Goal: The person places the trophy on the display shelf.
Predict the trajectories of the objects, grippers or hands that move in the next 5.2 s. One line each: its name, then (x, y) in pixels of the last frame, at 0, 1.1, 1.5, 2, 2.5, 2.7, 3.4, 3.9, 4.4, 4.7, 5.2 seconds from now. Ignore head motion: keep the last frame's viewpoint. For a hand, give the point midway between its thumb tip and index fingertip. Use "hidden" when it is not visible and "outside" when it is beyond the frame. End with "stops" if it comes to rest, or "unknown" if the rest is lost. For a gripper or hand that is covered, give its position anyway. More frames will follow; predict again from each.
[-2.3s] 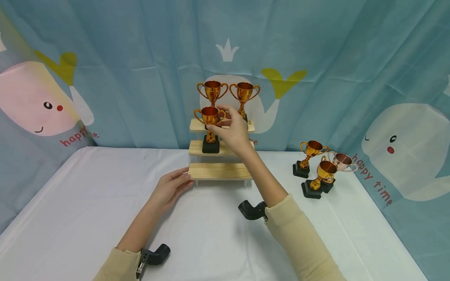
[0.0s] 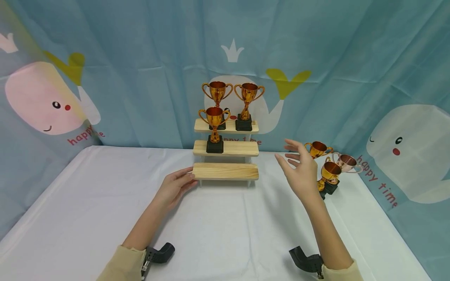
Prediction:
gold trophy with black base: (324, 180) (324, 180) (324, 180) (324, 180) (324, 180) (324, 180) (323, 181) (322, 180) (318, 178) (314, 177) (307, 176)
right hand: (278, 148) (303, 150) (314, 149) (330, 149) (333, 154) (332, 158) (326, 167) (326, 168) (325, 168) (321, 166) (311, 163)

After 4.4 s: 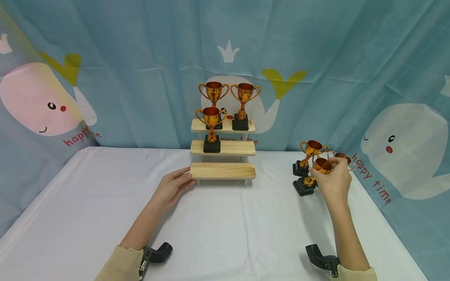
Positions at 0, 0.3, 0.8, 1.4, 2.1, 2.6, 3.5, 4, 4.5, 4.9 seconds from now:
gold trophy with black base: (314, 176) (310, 175) (303, 174) (288, 167) (277, 152) (269, 140) (247, 131) (242, 131) stops
right hand: (321, 166) (316, 165) (307, 161) (291, 153) (279, 136) (270, 123) (246, 114) (240, 115) stops

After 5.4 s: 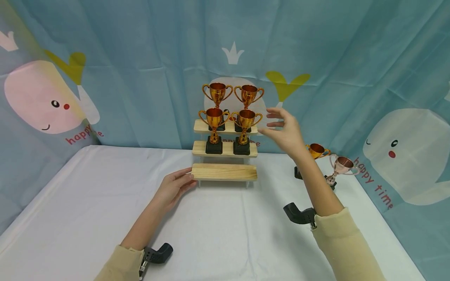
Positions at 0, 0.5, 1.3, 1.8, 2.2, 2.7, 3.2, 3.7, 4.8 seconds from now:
gold trophy with black base: (311, 159) (311, 159) (311, 159) (311, 159) (311, 159) (309, 163) (308, 162) (306, 160) (292, 157)
right hand: (260, 119) (280, 131) (310, 139) (316, 142) (313, 146) (312, 149) (312, 148) (310, 146) (293, 142)

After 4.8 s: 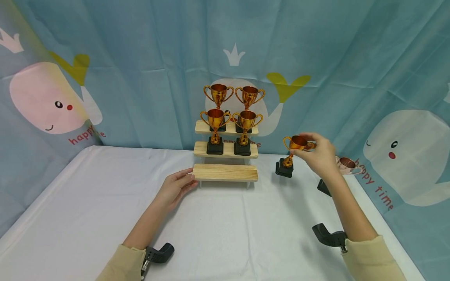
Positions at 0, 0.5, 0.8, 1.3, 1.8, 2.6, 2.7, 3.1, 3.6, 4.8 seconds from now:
gold trophy with black base: (291, 156) (283, 155) (275, 155) (260, 156) (243, 155) (224, 155) (223, 155) (216, 156) (213, 157) (212, 157)
right hand: (293, 143) (284, 142) (275, 142) (259, 141) (240, 140) (219, 139) (217, 139) (210, 140) (204, 142) (224, 144)

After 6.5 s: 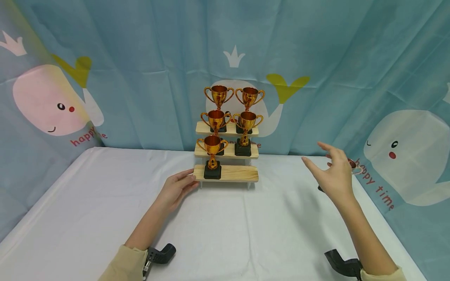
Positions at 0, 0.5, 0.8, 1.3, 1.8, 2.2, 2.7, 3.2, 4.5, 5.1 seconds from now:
rose-bronze trophy with black base: (342, 172) (342, 172) (342, 172) (342, 172) (337, 176) (337, 176) (334, 175) (325, 172) (300, 167) (289, 164)
right hand: (309, 152) (332, 154) (341, 155) (342, 160) (341, 163) (342, 164) (337, 162) (327, 158) (301, 153) (288, 149)

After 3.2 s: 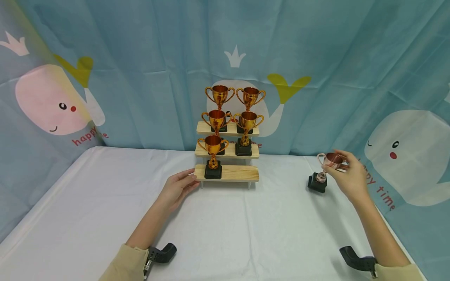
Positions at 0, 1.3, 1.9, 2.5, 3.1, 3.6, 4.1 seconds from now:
rose-bronze trophy with black base: (326, 172) (301, 166) (289, 164) (274, 159) (256, 157) (247, 158) hidden
right hand: (328, 158) (301, 153) (288, 149) (273, 145) (252, 143) (242, 142) unknown

